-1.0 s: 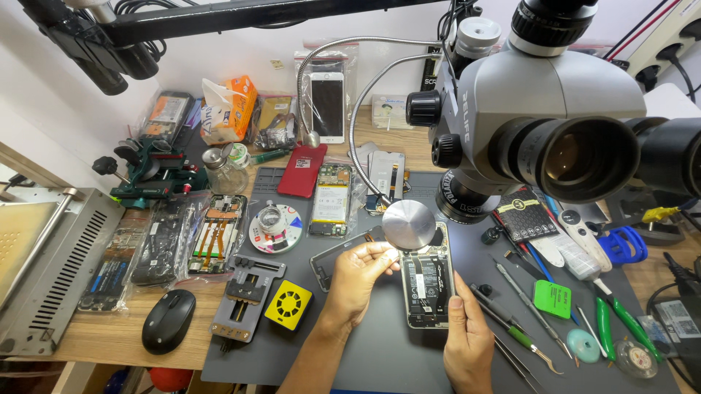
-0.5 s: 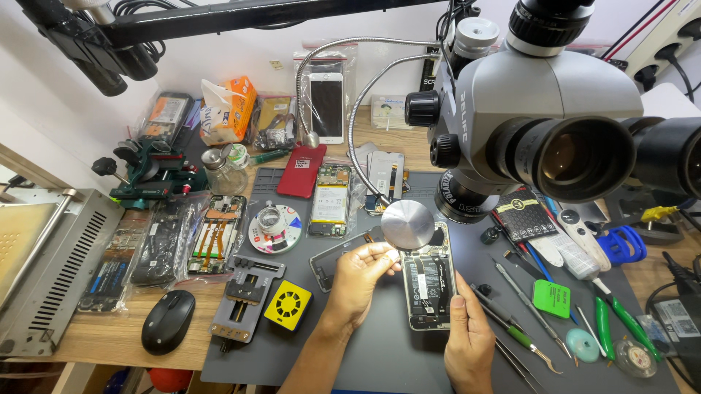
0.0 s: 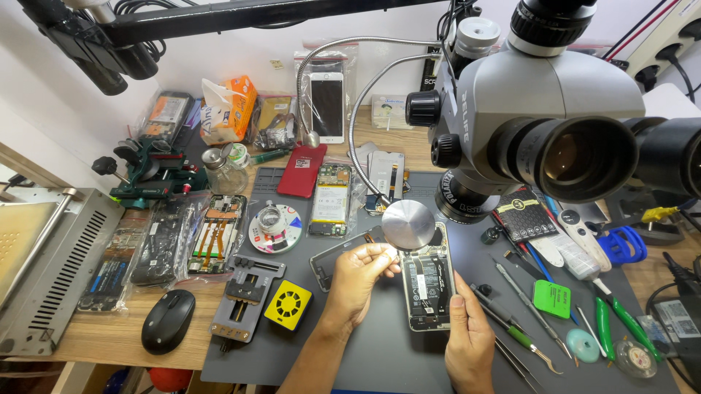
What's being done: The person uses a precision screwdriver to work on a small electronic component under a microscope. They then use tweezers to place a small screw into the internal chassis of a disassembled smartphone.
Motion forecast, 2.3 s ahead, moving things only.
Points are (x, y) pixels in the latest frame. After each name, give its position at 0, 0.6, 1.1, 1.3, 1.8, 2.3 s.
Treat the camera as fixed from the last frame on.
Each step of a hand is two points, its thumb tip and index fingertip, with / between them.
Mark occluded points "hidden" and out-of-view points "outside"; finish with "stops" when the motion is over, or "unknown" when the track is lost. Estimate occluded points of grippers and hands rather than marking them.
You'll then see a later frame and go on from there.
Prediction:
small white cleaning wad: (391, 255) (391, 254) (406, 258) (406, 258) (406, 261) (399, 263)
left hand: (394, 254)/(398, 253) (391, 252)/(393, 251) (400, 261)/(406, 260) (400, 262)/(406, 261) (402, 262)/(408, 263) (398, 262)/(403, 267)
right hand: (458, 299)/(455, 276) (461, 294)/(454, 271) (451, 294)/(437, 278) (449, 295)/(435, 279) (445, 297)/(425, 279) (451, 290)/(436, 272)

